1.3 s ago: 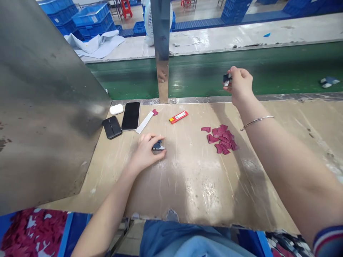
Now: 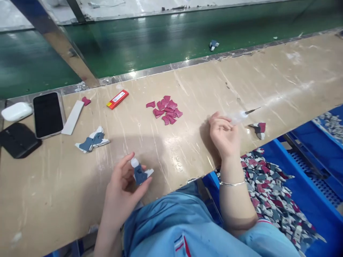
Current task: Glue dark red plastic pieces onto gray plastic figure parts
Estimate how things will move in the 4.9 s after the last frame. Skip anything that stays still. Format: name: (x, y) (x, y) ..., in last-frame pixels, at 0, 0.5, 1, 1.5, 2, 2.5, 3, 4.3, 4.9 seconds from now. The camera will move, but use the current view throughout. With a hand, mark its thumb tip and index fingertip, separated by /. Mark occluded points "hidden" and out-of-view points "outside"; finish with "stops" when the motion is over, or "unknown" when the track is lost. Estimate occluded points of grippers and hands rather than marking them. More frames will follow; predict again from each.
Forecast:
translucent glue bottle: (236, 119) (179, 157) (177, 163) (182, 166) (182, 168) (180, 162) (191, 149) (215, 124) (215, 124)
dark red plastic piece: hidden hidden hidden hidden hidden hidden hidden (176, 138) (146, 165)
left hand: (148, 175)/(135, 156) (153, 174)/(143, 150) (153, 176)/(145, 151) (151, 177)/(145, 151) (152, 176)/(144, 151) (153, 176)/(145, 151) (151, 176)/(145, 152) (151, 175)/(145, 154) (153, 176)/(147, 149)
right hand: (234, 113)/(226, 106) (172, 164)/(171, 152) (173, 171)/(168, 155) (176, 175)/(173, 160) (175, 176)/(175, 162) (178, 171)/(171, 156) (199, 145)/(183, 145) (173, 139)/(178, 142) (155, 172)/(140, 173)

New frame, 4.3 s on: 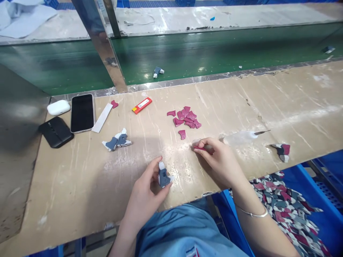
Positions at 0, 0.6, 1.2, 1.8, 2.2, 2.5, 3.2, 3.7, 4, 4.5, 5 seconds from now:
gray plastic figure part: (163, 176) (167, 171) (164, 170) (165, 177) (165, 179) (165, 179) (176, 178) (178, 178) (179, 191) (181, 196) (182, 200)
dark red plastic piece: (194, 148) (171, 169) (166, 170) (162, 179) (162, 180) (162, 181) (174, 184) (175, 185) (176, 188) (179, 189) (178, 192)
left hand: (166, 181)/(162, 159) (169, 182)/(165, 155) (168, 186)/(160, 156) (168, 184)/(156, 164) (168, 184)/(159, 164) (168, 184)/(159, 169) (172, 183)/(168, 175) (177, 183)/(170, 176) (168, 185)/(163, 175) (176, 192)/(173, 192) (185, 203)/(170, 194)
right hand: (192, 148)/(196, 152) (174, 179)/(162, 177) (168, 178)/(159, 183) (169, 183)/(176, 180) (170, 183)/(178, 186) (171, 186)/(180, 195) (174, 182)/(187, 179) (178, 181)/(189, 177) (177, 202)/(175, 189) (175, 212)/(180, 192) (173, 212)/(181, 198)

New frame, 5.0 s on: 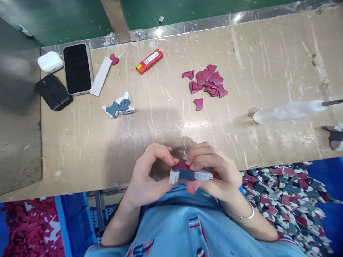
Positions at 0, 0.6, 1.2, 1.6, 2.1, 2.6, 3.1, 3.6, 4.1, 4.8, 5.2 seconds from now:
gray plastic figure part: (186, 174) (187, 174) (185, 174) (184, 175) (179, 169) (192, 169) (189, 161) (318, 132) stops
gray plastic figure part: hidden hidden hidden hidden outside outside outside outside outside (159, 14) (179, 172)
dark red plastic piece: (183, 166) (185, 167) (183, 168) (180, 170) (173, 164) (189, 162) (191, 155) (326, 130) stops
left hand: (192, 179)/(175, 168) (186, 171)/(174, 178) (181, 172)/(169, 180) (182, 177)/(166, 172) (189, 179)/(169, 176) (208, 176)/(199, 164) (198, 163)/(202, 157) (161, 141)/(159, 131) (147, 134)/(151, 133) (153, 140)/(153, 127) (190, 188)/(188, 145)
right hand: (176, 187)/(188, 173) (179, 190)/(189, 162) (179, 193)/(184, 171) (182, 192)/(183, 173) (179, 187)/(177, 168) (197, 188)/(204, 169) (202, 171)/(202, 158) (313, 145)/(322, 141) (202, 0)/outside (170, 11)/(169, 13) (175, 177)/(167, 152)

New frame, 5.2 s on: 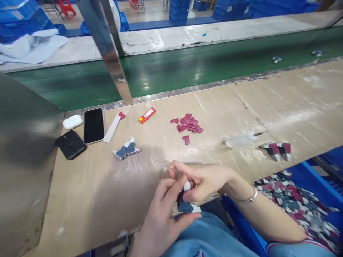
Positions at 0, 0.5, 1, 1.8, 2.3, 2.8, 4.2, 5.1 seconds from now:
translucent glue bottle: (240, 141) (249, 138) (218, 172) (218, 180) (227, 182) hidden (237, 138) (237, 138)
gray plastic figure part: (186, 201) (174, 188) (173, 177) (174, 177) (174, 177) (174, 178) (173, 181) (177, 179)
dark red plastic piece: (186, 139) (186, 139) (186, 139) (186, 139) (186, 139) (186, 139) (188, 144) (175, 174)
left hand: (198, 213)/(187, 174) (183, 190)/(170, 166) (182, 182)/(170, 159) (181, 185)/(170, 159) (181, 185)/(170, 159) (181, 185)/(170, 160) (181, 184)/(170, 162) (182, 184)/(173, 160)
right hand: (184, 205)/(173, 182) (265, 135)/(236, 143) (201, 182)/(197, 167) (206, 189)/(195, 174) (213, 193)/(197, 173) unknown

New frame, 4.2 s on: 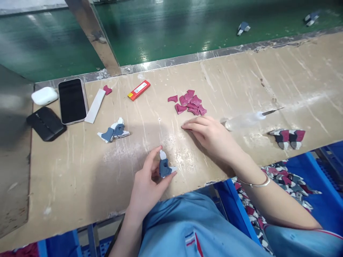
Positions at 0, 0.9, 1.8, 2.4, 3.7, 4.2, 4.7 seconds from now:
gray plastic figure part: (165, 166) (167, 165) (163, 165) (160, 165) (177, 168) (182, 188) (184, 202)
dark red plastic piece: (185, 127) (169, 162) (165, 167) (160, 167) (176, 172) (178, 184) (181, 195)
left hand: (173, 171)/(163, 147) (174, 170)/(166, 145) (168, 176)/(162, 150) (164, 172)/(158, 148) (188, 191)/(170, 167) (184, 196)/(178, 186) (194, 218)/(176, 205)
right hand: (189, 128)/(179, 128) (177, 168)/(165, 164) (170, 176)/(159, 178) (167, 175)/(174, 167) (175, 166)/(176, 149) (183, 202)/(176, 183) (185, 219)/(176, 199)

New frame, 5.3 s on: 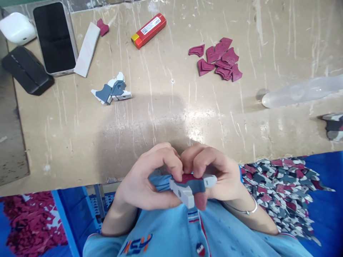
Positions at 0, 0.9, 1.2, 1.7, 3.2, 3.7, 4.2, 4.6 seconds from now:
gray plastic figure part: (192, 187) (193, 190) (193, 189) (195, 190) (201, 187) (197, 154) (287, 133) (329, 112)
dark red plastic piece: (189, 178) (191, 182) (193, 180) (194, 181) (197, 179) (194, 160) (279, 133) hidden
left hand: (201, 207)/(177, 186) (203, 212)/(172, 190) (207, 213)/(176, 190) (210, 213)/(175, 192) (200, 194)/(189, 181) (198, 166)/(190, 143) (132, 124)/(129, 109) (122, 99)/(127, 91)
right hand: (188, 218)/(195, 185) (196, 229)/(201, 189) (200, 228)/(201, 188) (201, 230)/(203, 188) (198, 205)/(205, 185) (196, 168)/(225, 144) (285, 129)/(295, 122) outside/(314, 117)

